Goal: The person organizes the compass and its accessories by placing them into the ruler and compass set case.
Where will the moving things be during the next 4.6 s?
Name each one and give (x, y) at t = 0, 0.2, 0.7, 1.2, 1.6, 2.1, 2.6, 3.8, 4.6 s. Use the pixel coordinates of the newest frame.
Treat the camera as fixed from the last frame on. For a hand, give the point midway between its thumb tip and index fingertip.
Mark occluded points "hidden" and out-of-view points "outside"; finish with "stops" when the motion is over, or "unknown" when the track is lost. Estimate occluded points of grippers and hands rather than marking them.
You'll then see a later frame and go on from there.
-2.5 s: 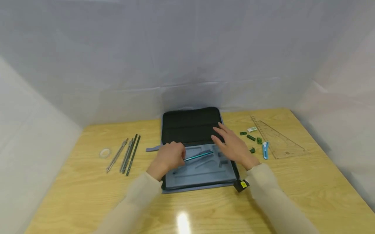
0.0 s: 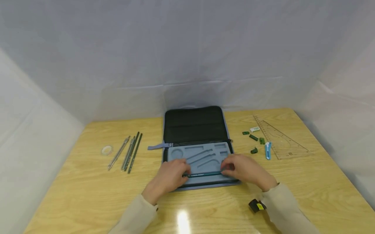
left hand: (184, 174) (181, 174) (179, 174) (178, 175) (179, 170) (160, 160) (138, 156) (131, 160) (132, 157)
right hand: (215, 170) (216, 173) (217, 171) (218, 171) (212, 166) (197, 159) (182, 151) unknown

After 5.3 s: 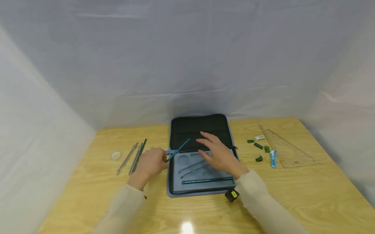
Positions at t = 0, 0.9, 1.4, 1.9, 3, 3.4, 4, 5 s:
dark green pencil: (172, 156) (205, 179) (208, 183) (208, 183) (208, 183) (209, 183) (209, 183) (206, 184)
left hand: (159, 163) (185, 177) (185, 178) (186, 179) (186, 181) (185, 181) (183, 182) (155, 155)
right hand: (193, 145) (221, 173) (220, 181) (220, 181) (223, 180) (223, 180) (223, 179) (203, 161)

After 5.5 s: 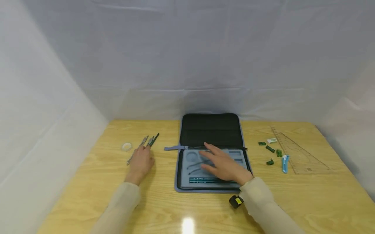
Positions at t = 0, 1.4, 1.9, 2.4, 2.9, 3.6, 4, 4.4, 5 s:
dark green pencil: (149, 150) (152, 151) (160, 149) (184, 147) (207, 160) (217, 178) stops
left hand: (147, 154) (146, 151) (154, 151) (174, 151) (192, 161) (199, 172) (199, 174) (199, 175) (187, 177)

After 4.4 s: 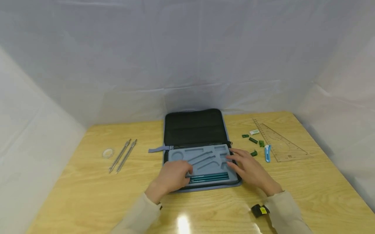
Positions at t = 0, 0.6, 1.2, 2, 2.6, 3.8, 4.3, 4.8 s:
left hand: (186, 174) (173, 178) (176, 180) (175, 178) (172, 159) (121, 157) (120, 162) (119, 161)
right hand: (221, 160) (218, 176) (216, 177) (214, 174) (212, 156) (176, 156) unknown

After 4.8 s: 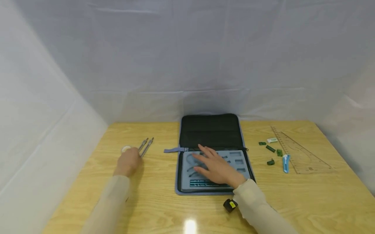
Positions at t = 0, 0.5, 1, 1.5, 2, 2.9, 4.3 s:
silver metal compass: (144, 153) (146, 153) (146, 154) (149, 153) (171, 149) (206, 167) (209, 169)
left hand: (136, 158) (137, 157) (139, 160) (143, 158) (162, 155) (190, 169) (189, 162)
right hand: (189, 160) (193, 160) (196, 160) (201, 160) (212, 158) (228, 156) (226, 159)

